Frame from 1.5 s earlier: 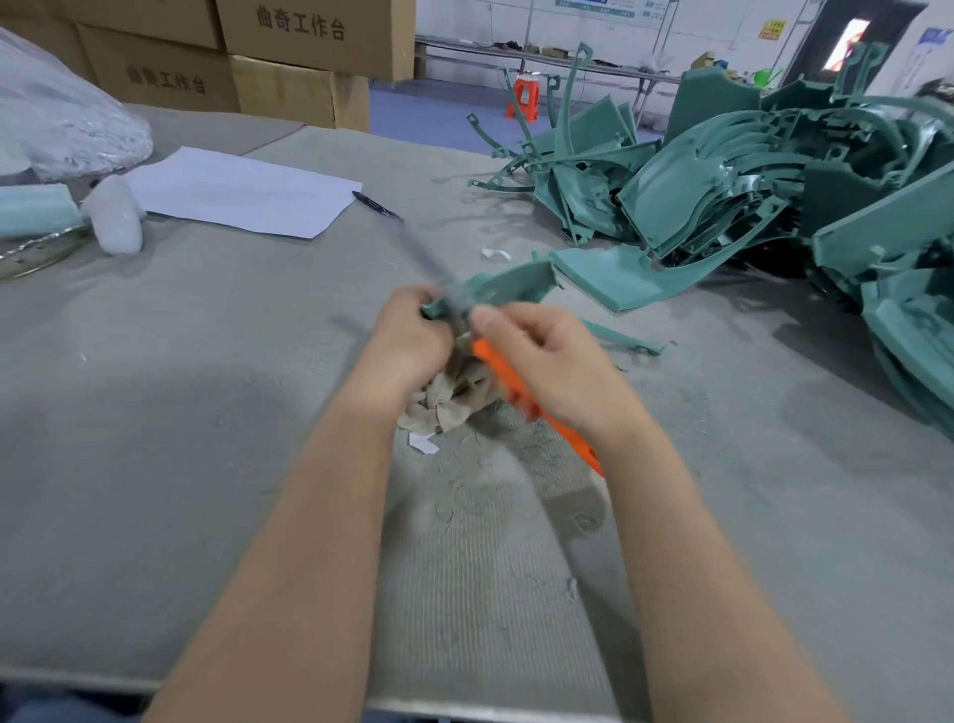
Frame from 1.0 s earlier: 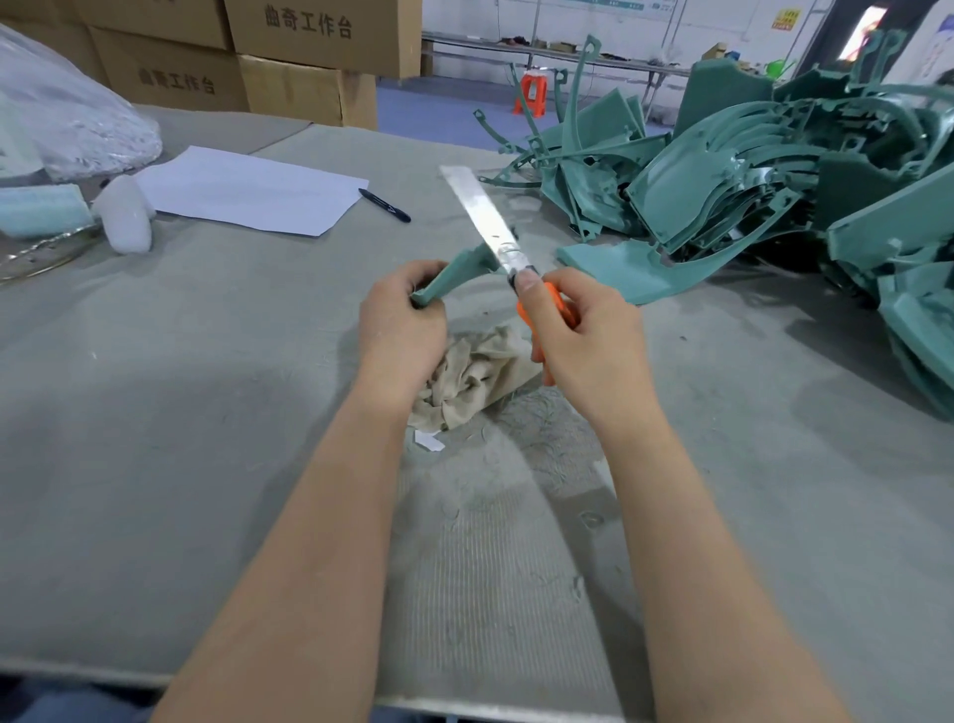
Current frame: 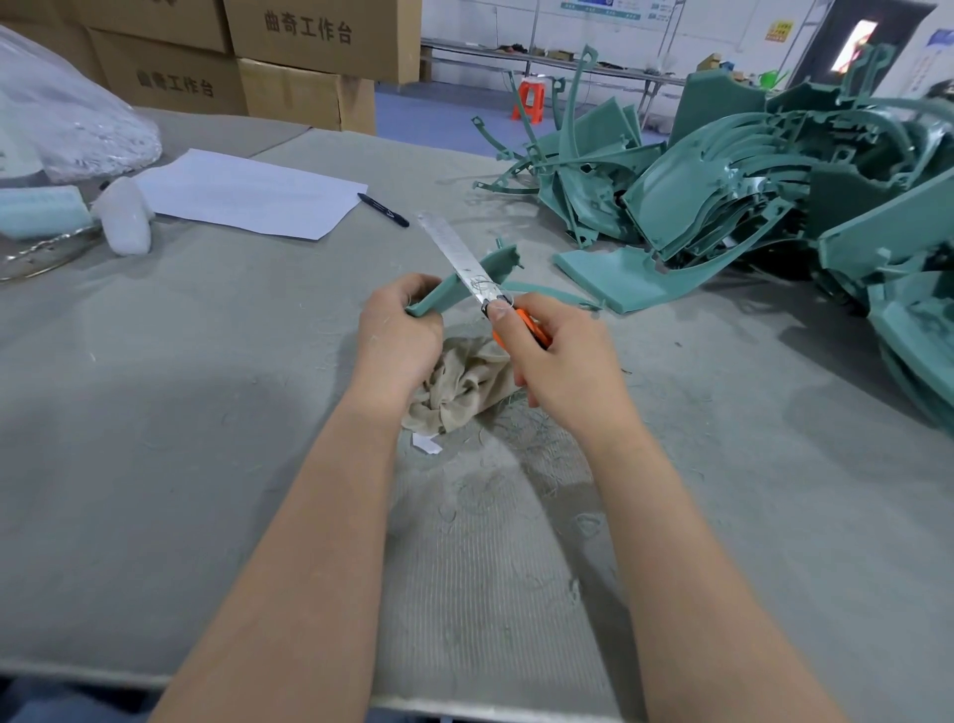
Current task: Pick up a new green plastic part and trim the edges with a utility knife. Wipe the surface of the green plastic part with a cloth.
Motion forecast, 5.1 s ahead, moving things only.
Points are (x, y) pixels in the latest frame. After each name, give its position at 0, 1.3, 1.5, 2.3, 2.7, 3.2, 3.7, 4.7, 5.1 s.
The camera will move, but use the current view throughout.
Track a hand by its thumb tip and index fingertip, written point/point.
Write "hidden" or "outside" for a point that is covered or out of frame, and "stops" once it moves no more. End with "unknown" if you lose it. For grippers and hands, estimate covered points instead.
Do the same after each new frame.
green plastic part: (465, 280) (479, 274) (477, 276) (378, 235) (491, 224) (388, 208) (354, 218) (390, 230) (441, 221)
orange utility knife: (522, 321) (508, 322) (503, 328) (579, 334) (551, 359) (546, 382) (618, 355) (629, 404) (629, 404)
beige cloth: (462, 382) (462, 382) (462, 382) (462, 382) (462, 382) (462, 382) (462, 382) (650, 284) (652, 291)
left hand: (426, 315)/(456, 287) (432, 313)/(457, 284) (434, 311)/(459, 286) (387, 265)/(378, 255) (443, 240)/(482, 232) (351, 227)/(368, 208) (338, 269)/(360, 253) (380, 241)/(392, 239) (413, 235)/(430, 230)
right hand: (495, 298)/(496, 332) (478, 300)/(483, 329) (469, 307)/(488, 349) (547, 316)/(552, 317) (520, 339)/(555, 287) (505, 379)/(514, 295) (599, 331)/(604, 351) (692, 278)/(708, 246) (672, 259)/(651, 250)

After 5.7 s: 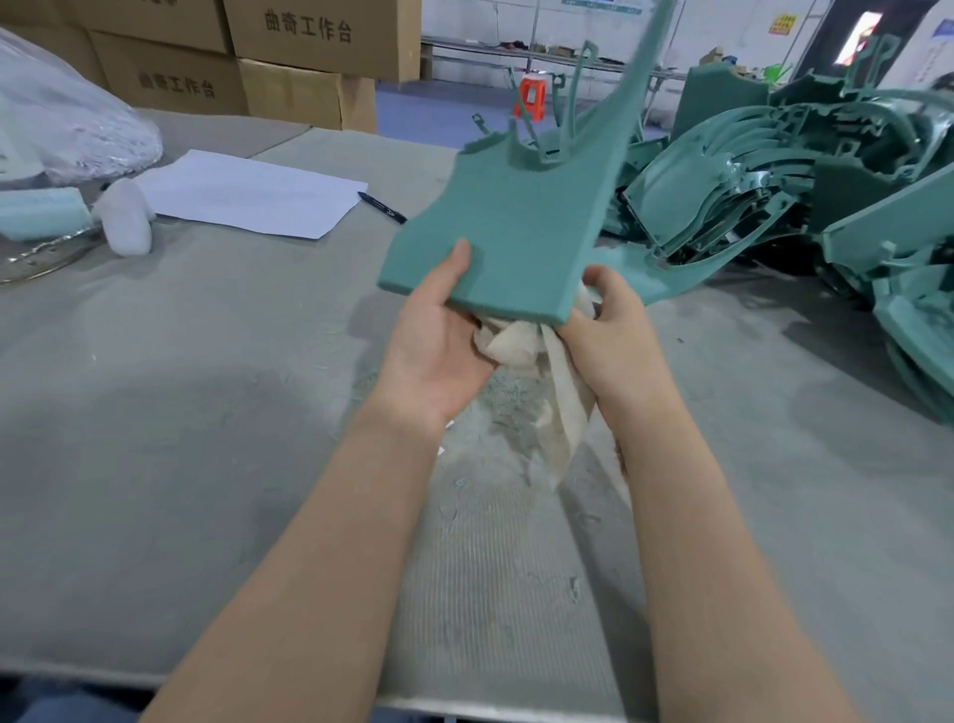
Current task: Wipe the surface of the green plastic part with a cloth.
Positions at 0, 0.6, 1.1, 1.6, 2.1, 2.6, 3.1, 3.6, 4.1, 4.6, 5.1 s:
green plastic part: (514, 231) (502, 250) (527, 220) (513, 274) (525, 309) (506, 299) (444, 248) (461, 265) (526, 248) (526, 312) (453, 238)
beige cloth: (549, 358) (568, 260) (501, 248) (569, 266) (588, 323) (579, 250) (531, 254) (574, 303) (612, 286) (666, 287) (612, 290)
left hand: (474, 245)/(507, 234) (522, 264)/(549, 266) (450, 227)/(511, 239) (490, 243)/(529, 260) (536, 235)/(537, 298) (507, 224)/(521, 279) (394, 217)/(463, 234) (364, 224)/(430, 225) (547, 288)/(562, 271) (496, 322)/(506, 303) (435, 244)/(435, 232)
right hand: (530, 298)/(544, 273) (590, 271)/(575, 223) (494, 306)/(468, 241) (583, 287)/(571, 230) (621, 244)/(610, 299) (558, 287)/(547, 235) (470, 293)/(474, 238) (600, 270)/(580, 249) (632, 265)/(617, 274) (704, 279)/(695, 285) (635, 262)/(645, 260)

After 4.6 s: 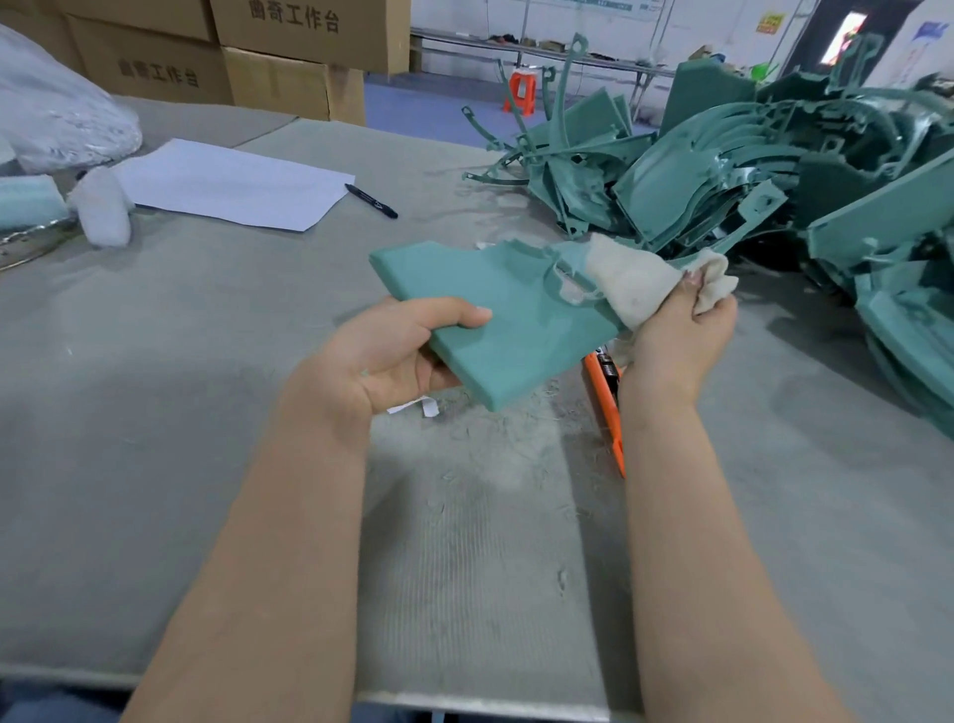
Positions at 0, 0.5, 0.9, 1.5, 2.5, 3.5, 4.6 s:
green plastic part: (514, 306) (440, 230) (558, 237) (362, 197) (294, 150) (297, 158) (332, 165)
beige cloth: (653, 280) (599, 283) (537, 256) (429, 209) (368, 165) (371, 161) (399, 173)
green plastic shavings: (484, 417) (484, 417) (484, 417) (484, 417) (398, 372) (405, 358) (428, 349)
left hand: (484, 316)/(494, 296) (422, 236)/(422, 223) (496, 242)/(543, 242) (342, 214)/(365, 197) (286, 190)/(313, 174) (285, 185)/(314, 171) (315, 192)/(346, 173)
right hand: (691, 273)/(682, 279) (623, 256)/(633, 254) (553, 246)/(563, 247) (570, 288)/(550, 301) (420, 333)/(424, 321) (448, 338)/(429, 330) (493, 301)/(474, 290)

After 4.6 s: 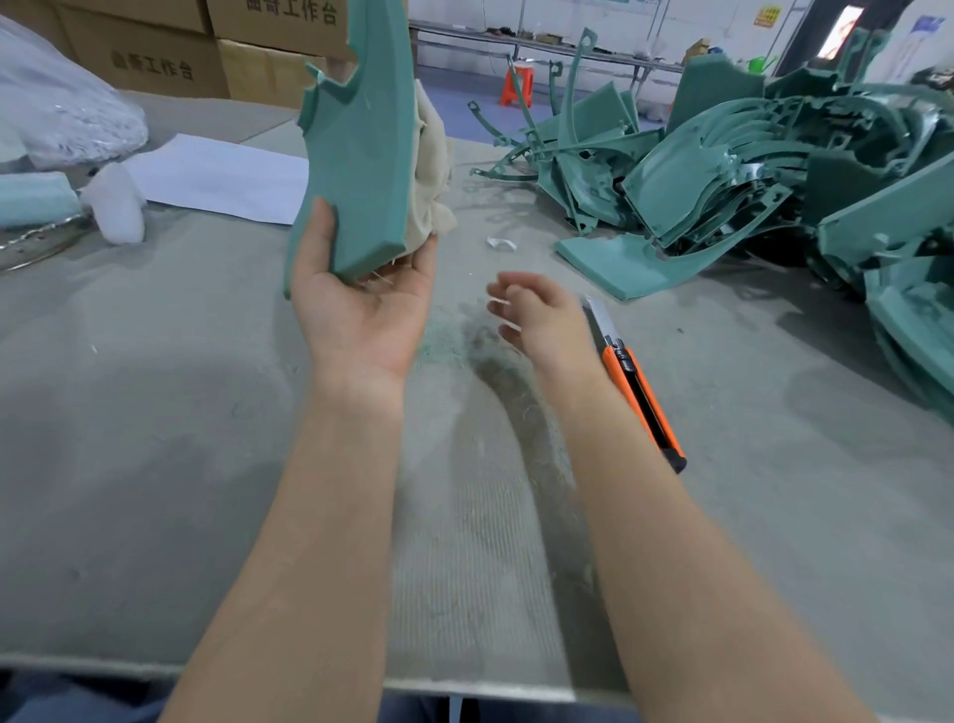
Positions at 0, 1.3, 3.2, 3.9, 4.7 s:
green plastic part: (362, 164) (423, 200) (340, 101) (432, 183) (553, 259)
beige cloth: (428, 171) (487, 211) (426, 137) (495, 205) (476, 240)
green plastic shavings: (447, 346) (447, 346) (447, 346) (501, 333) (530, 335)
left hand: (345, 191)/(375, 172) (408, 217)/(428, 205) (317, 101)/(343, 84) (414, 186)/(432, 177) (501, 260)/(526, 256)
right hand: (513, 298)/(493, 287) (515, 296)/(499, 316) (330, 380)/(337, 337) (535, 317)/(519, 300) (546, 300)/(547, 267)

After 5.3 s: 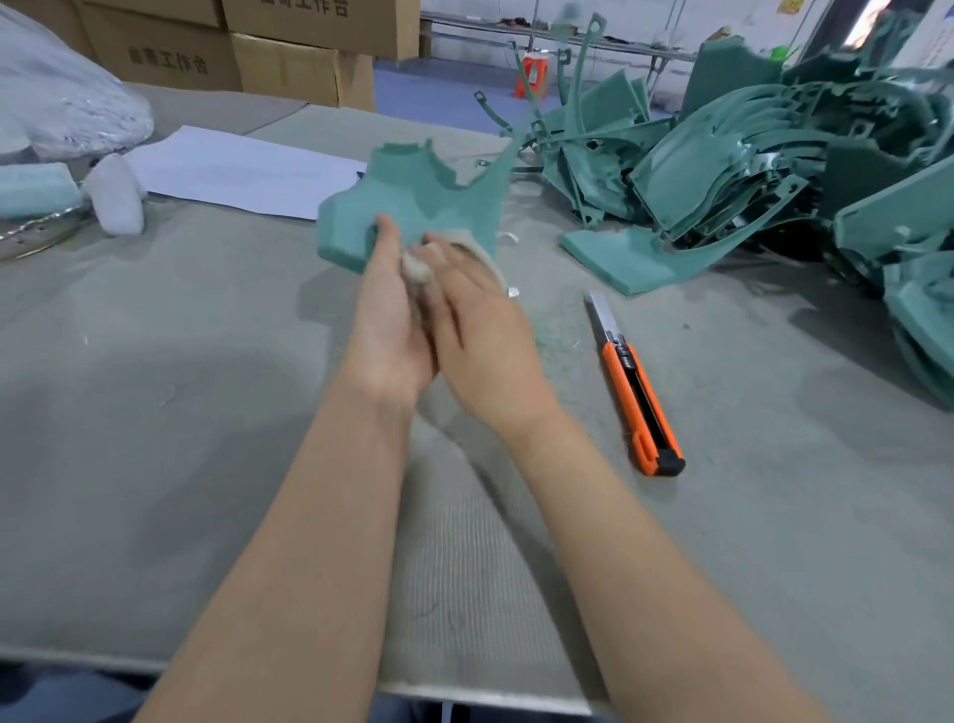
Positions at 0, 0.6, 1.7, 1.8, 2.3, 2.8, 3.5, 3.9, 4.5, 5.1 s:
green plastic part: (417, 206) (502, 232) (521, 291) (516, 283) (540, 294) (498, 287) (503, 255) (500, 252) (415, 251) (522, 295)
beige cloth: (455, 256) (547, 247) (580, 233) (574, 229) (665, 268) (586, 241) (645, 247) (649, 240) (513, 266) (566, 228)
left hand: (392, 211)/(459, 222) (471, 228)/(521, 232) (530, 325)/(551, 289) (526, 323)/(544, 287) (524, 312)/(533, 280) (525, 313)/(551, 290) (502, 280)/(496, 248) (494, 269)/(493, 242) (426, 270)/(428, 236) (515, 321)/(548, 308)
right hand: (439, 282)/(427, 249) (560, 260)/(555, 231) (574, 241)/(576, 213) (570, 239)/(571, 204) (727, 247)/(705, 245) (532, 238)/(509, 202) (721, 233)/(705, 223) (726, 223)/(712, 206) (522, 248)/(523, 236) (545, 262)/(540, 220)

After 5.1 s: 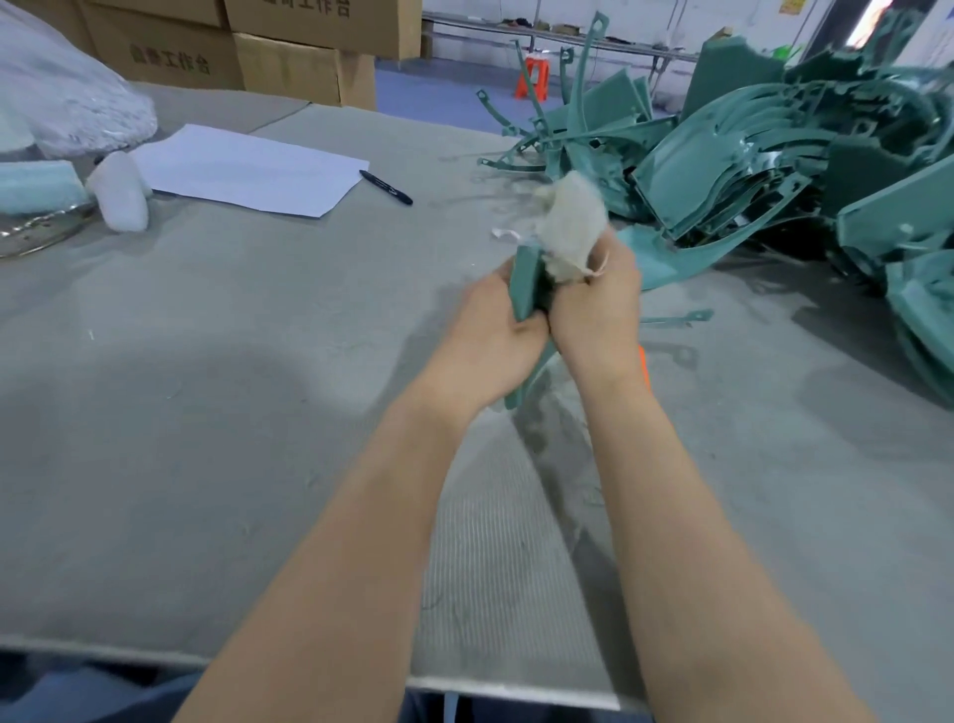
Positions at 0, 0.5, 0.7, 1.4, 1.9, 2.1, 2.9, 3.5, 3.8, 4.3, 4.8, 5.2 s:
green plastic part: (526, 291) (508, 346) (515, 330) (482, 262) (402, 204) (421, 208) (571, 247) (545, 303) (448, 204) (539, 273) (399, 208) (478, 225)
beige cloth: (569, 224) (463, 246) (514, 241) (512, 232) (488, 269) (588, 259) (673, 225) (625, 241) (499, 251) (606, 272) (479, 292) (569, 251)
left hand: (519, 316)/(552, 303) (484, 280)/(504, 249) (527, 294)/(550, 258) (493, 240)/(521, 231) (346, 190)/(396, 173) (380, 209)/(388, 193) (518, 207)/(570, 224) (525, 279)/(542, 278) (451, 223)/(498, 234) (530, 259)/(546, 262) (402, 213)/(404, 204) (458, 225)/(492, 222)
right hand: (549, 258)/(544, 216) (501, 243)/(484, 182) (553, 261)/(544, 195) (532, 266)/(544, 203) (518, 278)/(494, 271) (581, 259)/(559, 244) (664, 233)/(622, 270) (631, 248)/(603, 290) (454, 278)/(470, 237) (592, 266)/(566, 269) (461, 274)/(444, 333) (541, 238)/(502, 242)

